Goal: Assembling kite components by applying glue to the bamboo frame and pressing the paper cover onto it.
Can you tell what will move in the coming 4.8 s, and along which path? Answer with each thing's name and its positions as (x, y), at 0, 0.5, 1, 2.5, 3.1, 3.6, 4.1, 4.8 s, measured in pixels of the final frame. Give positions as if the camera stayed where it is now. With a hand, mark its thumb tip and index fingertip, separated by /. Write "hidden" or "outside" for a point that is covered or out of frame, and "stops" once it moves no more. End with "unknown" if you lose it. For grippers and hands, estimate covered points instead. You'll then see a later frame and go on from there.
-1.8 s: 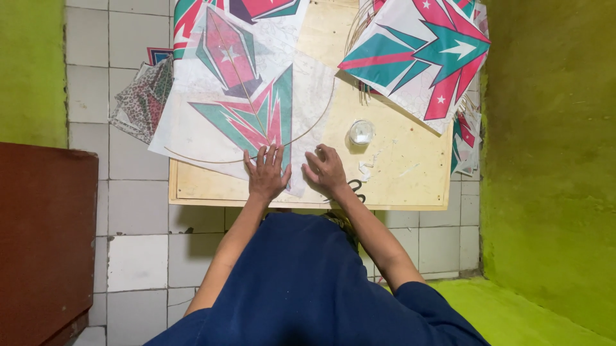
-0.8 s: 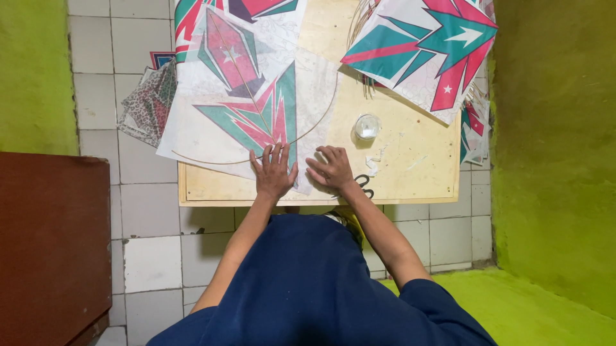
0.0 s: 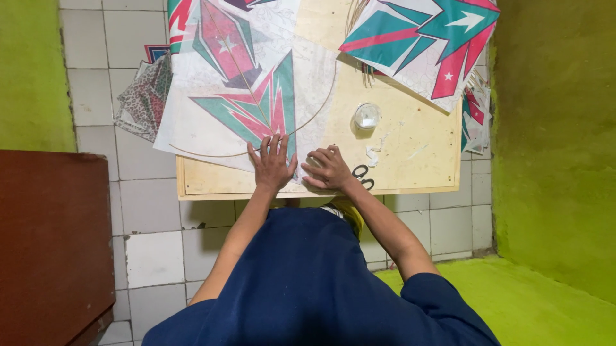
left hand: (295, 154)/(286, 136) (295, 154)/(286, 137) (294, 155)/(287, 137) (303, 119)/(300, 123) stops
right hand: (303, 177)/(303, 166) (303, 176)/(302, 166) (312, 156)/(313, 142) (364, 130)/(375, 129) (318, 151)/(319, 134) (317, 154)/(316, 139) (315, 160)/(314, 146) (314, 159)/(313, 143)

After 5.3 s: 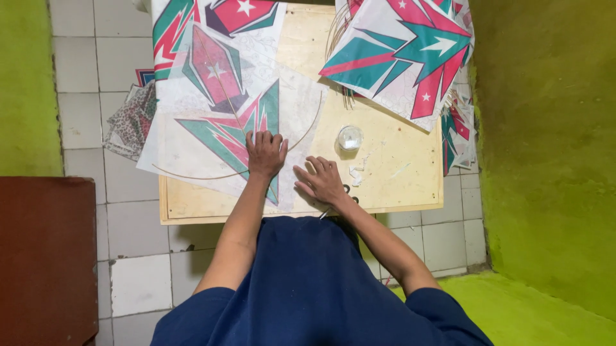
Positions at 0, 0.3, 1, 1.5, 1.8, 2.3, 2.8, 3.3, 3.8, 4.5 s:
left hand: (287, 141)/(278, 142) (290, 143)/(277, 142) (292, 146)/(280, 142) (293, 151)/(284, 142) (291, 151)/(282, 138) (292, 153)/(280, 135) (294, 152)/(278, 133) (291, 153)/(277, 133) stops
right hand: (296, 182)/(295, 167) (346, 144)/(357, 140) (341, 147)/(350, 142) (311, 169)/(315, 152) (304, 171)/(303, 149) (301, 172)/(301, 155) (303, 165)/(304, 147) (307, 161)/(307, 147) (303, 153)/(309, 136) (300, 165)/(304, 149)

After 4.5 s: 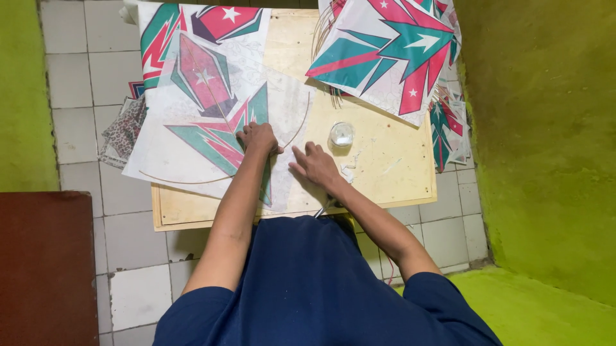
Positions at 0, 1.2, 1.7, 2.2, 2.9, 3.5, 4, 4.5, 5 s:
left hand: (278, 152)/(267, 134) (279, 151)/(265, 132) (282, 151)/(270, 138) (279, 148)/(279, 146) (210, 203)/(202, 203) (194, 206)/(190, 204) (228, 167)/(221, 166) (221, 162)/(221, 156) (218, 169)/(220, 155)
right hand: (289, 164)/(293, 148) (288, 150)/(298, 134) (283, 180)/(286, 167) (287, 179)/(287, 165) (251, 171)/(249, 160) (226, 172)/(222, 157) (281, 157)/(284, 142) (352, 179)/(362, 169) (382, 177)/(388, 171)

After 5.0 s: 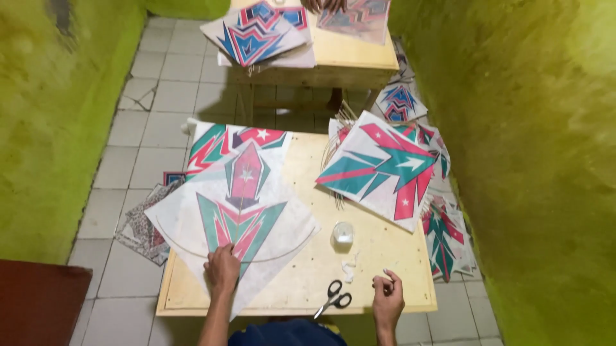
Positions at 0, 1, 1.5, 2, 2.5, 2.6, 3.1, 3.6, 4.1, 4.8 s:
translucent printed kite with bamboo frame: (241, 210) (241, 210) (246, 212) (254, 218) (260, 224) (259, 222) (255, 217) stops
left hand: (229, 257)/(233, 245) (239, 260)/(231, 255) (235, 260)/(231, 256) (224, 263)/(227, 258) (220, 254)/(229, 248) (220, 253)/(228, 247) (216, 243)/(219, 233) (257, 250)/(250, 242) (271, 268)/(268, 262) (269, 264)/(267, 262)
right hand: (378, 278)/(384, 272) (357, 254)/(362, 244) (358, 252)/(364, 243) (358, 251)/(363, 243) (360, 251)/(365, 244) (359, 252)/(365, 244) (357, 252)/(364, 244) (357, 249)/(365, 241) (340, 242)/(343, 237) (334, 242)/(344, 241)

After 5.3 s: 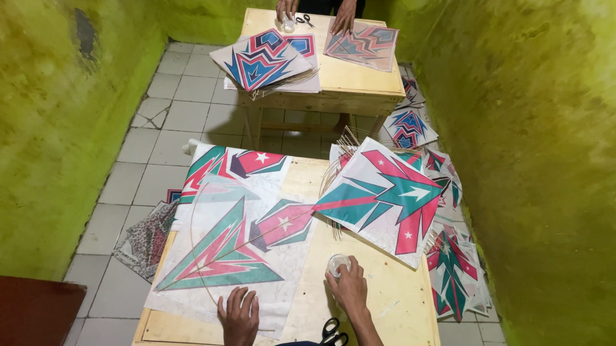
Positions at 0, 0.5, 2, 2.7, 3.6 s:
left hand: (255, 300)/(254, 294) (256, 300)/(254, 293) (252, 306)/(250, 302) (230, 314)/(226, 315) (262, 320)/(260, 320)

